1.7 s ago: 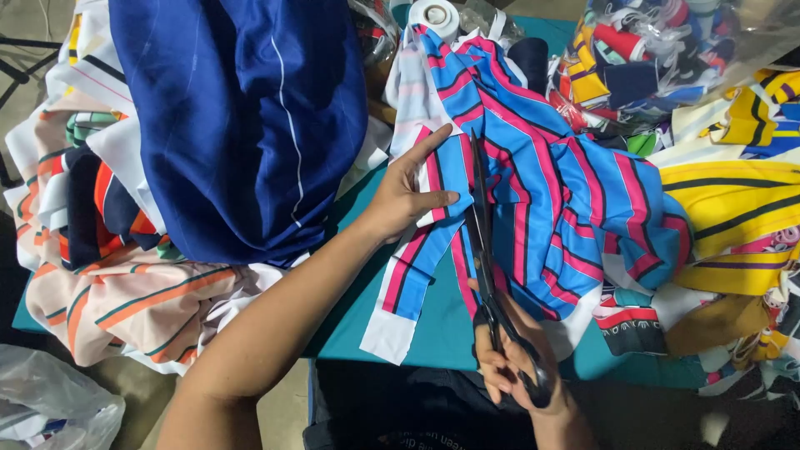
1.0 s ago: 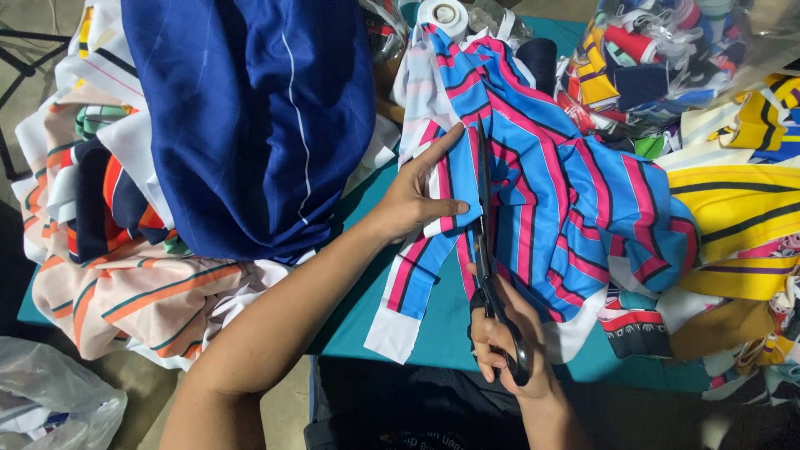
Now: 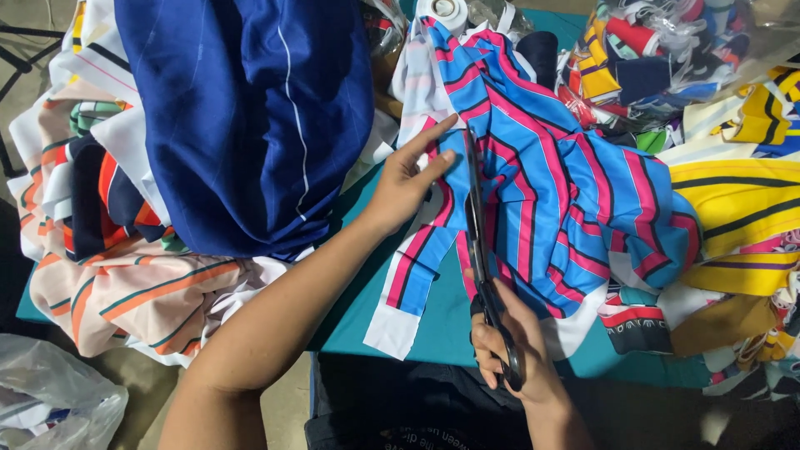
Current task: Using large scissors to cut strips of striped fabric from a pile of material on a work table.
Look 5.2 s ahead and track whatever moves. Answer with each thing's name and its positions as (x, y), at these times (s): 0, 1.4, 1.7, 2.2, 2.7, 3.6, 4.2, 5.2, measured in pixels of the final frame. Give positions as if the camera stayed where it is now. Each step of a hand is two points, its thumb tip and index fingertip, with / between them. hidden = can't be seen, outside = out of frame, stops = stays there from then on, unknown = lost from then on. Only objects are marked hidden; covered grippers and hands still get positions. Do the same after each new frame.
large black scissors: (481, 262) (481, 262) (479, 256) (479, 253) (480, 255) (482, 254) (482, 256) (624, 230)
left hand: (448, 157)/(455, 118) (459, 193)/(457, 125) (463, 200)/(457, 121) (465, 202)/(456, 120) (467, 205)/(458, 119) (472, 216)/(465, 123) (472, 218)/(468, 125) (446, 162)/(454, 141)
right hand: (472, 327)/(466, 272) (480, 331)/(465, 276) (475, 325)/(462, 270) (474, 320)/(471, 261) (468, 323)/(472, 266) (468, 318)/(474, 263) (462, 318)/(467, 265) (565, 300)/(626, 248)

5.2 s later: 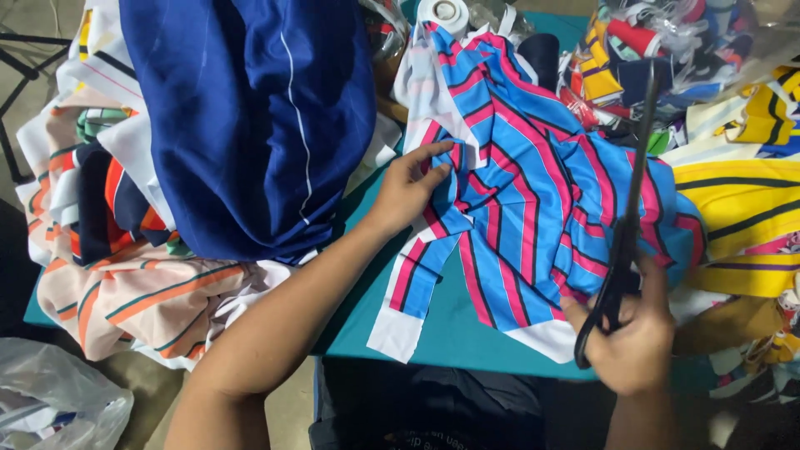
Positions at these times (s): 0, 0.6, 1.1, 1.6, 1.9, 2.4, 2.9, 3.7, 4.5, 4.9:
large black scissors: (626, 231) (495, 129) (474, 154) (572, 117) (599, 115) (552, 106) (565, 137) (656, 131) outside (732, 226)
blue and pink striped fabric: (545, 190) (551, 177) (556, 178) (533, 172) (541, 180) (537, 177) (539, 181) (534, 183) (557, 190) (562, 200)
left hand: (447, 165)/(455, 143) (417, 153)/(437, 130) (427, 163)/(429, 138) (468, 187)/(454, 148) (455, 186)/(463, 159) (442, 180)/(446, 187) (456, 184)/(454, 158) (639, 335)/(625, 341) (616, 330)/(614, 316) (637, 328)/(644, 317)
right hand: (567, 301)/(629, 250) (485, 196)/(514, 146) (486, 215)/(496, 166) (529, 163)/(578, 126) (544, 156)/(596, 123) (522, 172)/(560, 127) (574, 213)/(599, 159) (621, 214)/(684, 150) (770, 303)/outside (661, 284)/(721, 265)

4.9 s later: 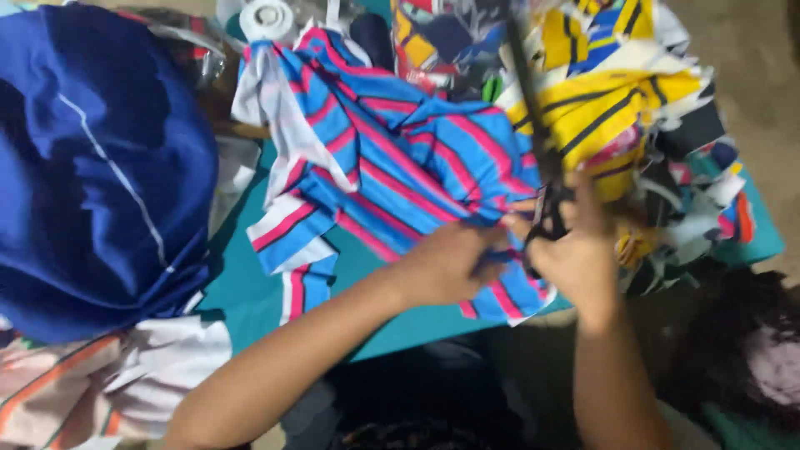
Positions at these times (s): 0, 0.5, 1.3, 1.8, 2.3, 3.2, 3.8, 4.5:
large black scissors: (545, 148) (506, 153) (573, 129) (592, 177) (359, 92) (377, 95) (386, 95) (418, 66)
blue and pink striped fabric: (400, 169) (396, 166) (430, 190) (416, 186) (425, 196) (409, 192) stops
left hand: (499, 266)/(505, 253) (427, 180)/(421, 173) (429, 120)/(441, 94) (306, 231)/(279, 204) (287, 162)/(273, 171) (240, 109)/(212, 100) (279, 172)/(264, 130) (246, 158)/(247, 138)
right hand: (511, 218)/(548, 185) (480, 215)/(512, 180) (534, 189)/(577, 147) (582, 152)/(586, 145) (367, 156)/(376, 108) (385, 158)/(396, 118) (397, 155)/(409, 114) (400, 130)/(428, 88)

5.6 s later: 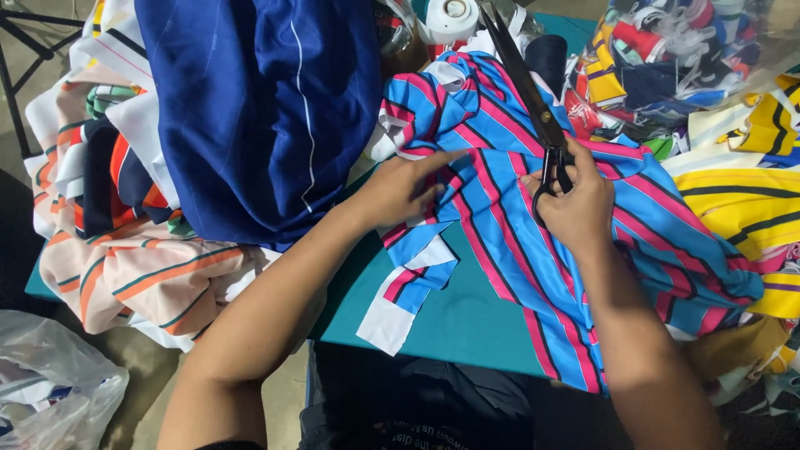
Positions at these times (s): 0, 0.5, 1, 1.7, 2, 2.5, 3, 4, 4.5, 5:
large black scissors: (545, 120) (547, 118) (545, 119) (545, 119) (549, 115) (557, 83) (551, 90) (523, 180) (512, 228) (521, 249)
blue and pink striped fabric: (540, 219) (540, 219) (537, 220) (536, 222) (535, 223) (530, 213) (536, 212) (543, 206) (546, 206) (552, 208)
left hand: (443, 187)/(469, 151) (440, 158)/(457, 146) (440, 201)/(459, 151) (444, 161)/(466, 147) (428, 150)/(452, 116) (446, 211)/(474, 160) (456, 203)/(474, 193) (444, 177)/(468, 176) (437, 180)/(467, 179) (431, 203)/(466, 219)
right hand: (528, 183)/(556, 139) (529, 181)/(557, 142) (529, 180)/(559, 140) (526, 178)/(555, 139) (535, 178)/(568, 138) (533, 140)/(573, 93) (524, 146)/(551, 82) (501, 238)/(519, 204) (501, 322)/(492, 251) (523, 346)/(501, 267)

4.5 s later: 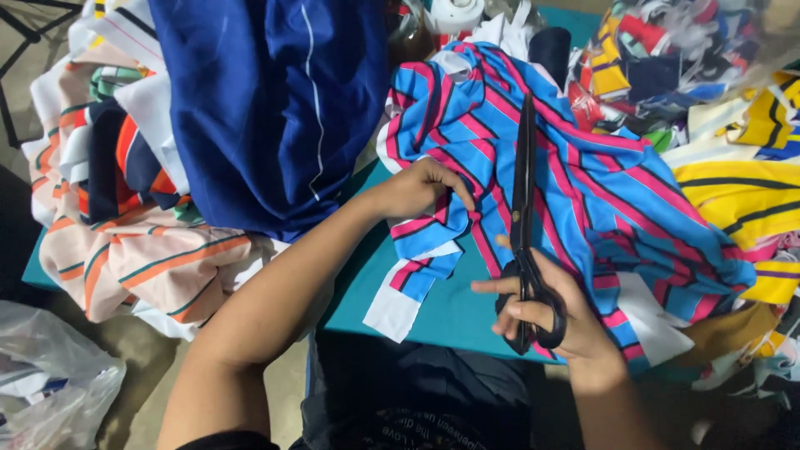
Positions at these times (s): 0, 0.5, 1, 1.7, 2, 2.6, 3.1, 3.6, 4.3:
large black scissors: (521, 219) (532, 239) (528, 258) (520, 279) (513, 287) (490, 272) (480, 248) stops
left hand: (445, 172)/(474, 171) (438, 195)/(474, 210) (461, 213)/(471, 223) (463, 171)/(465, 130) (456, 173)/(461, 124) (459, 184)/(459, 121) (461, 191)/(455, 114) (463, 197)/(456, 111) (462, 196)/(458, 117)
right hand: (511, 310)/(500, 241) (535, 332)/(511, 256) (570, 338)/(510, 271) (572, 348)/(515, 292) (576, 356)/(509, 302) (540, 341)/(490, 293) (494, 303)/(468, 258) (483, 301)/(464, 252) (483, 313)/(469, 256)

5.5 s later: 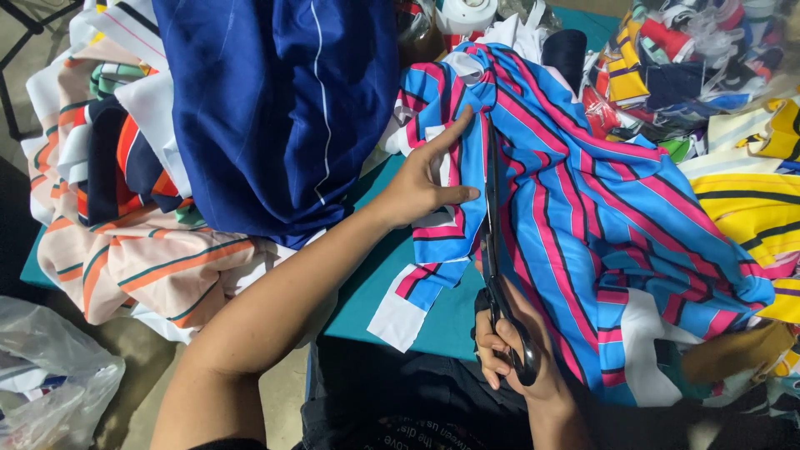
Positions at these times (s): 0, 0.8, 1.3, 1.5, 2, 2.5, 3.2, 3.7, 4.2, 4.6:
large black scissors: (491, 252) (490, 248) (490, 249) (490, 247) (489, 248) (489, 249) (580, 269) (535, 259) (621, 277) (559, 158)
left hand: (478, 193)/(471, 111) (481, 196)/(468, 108) (481, 201)/(468, 109) (481, 201)/(468, 109) (481, 202)/(466, 105) (466, 155)/(471, 113) (420, 162)/(459, 125) (431, 168)/(460, 126) (446, 149)/(462, 141) (425, 168)/(459, 123)
right hand: (497, 320)/(480, 262) (481, 318)/(477, 258) (484, 316)/(477, 258) (479, 318)/(479, 260) (480, 321)/(483, 262) (487, 320)/(486, 262) (550, 360)/(583, 275) (533, 335)/(556, 270) (598, 349)/(630, 289) (525, 237)/(558, 174)

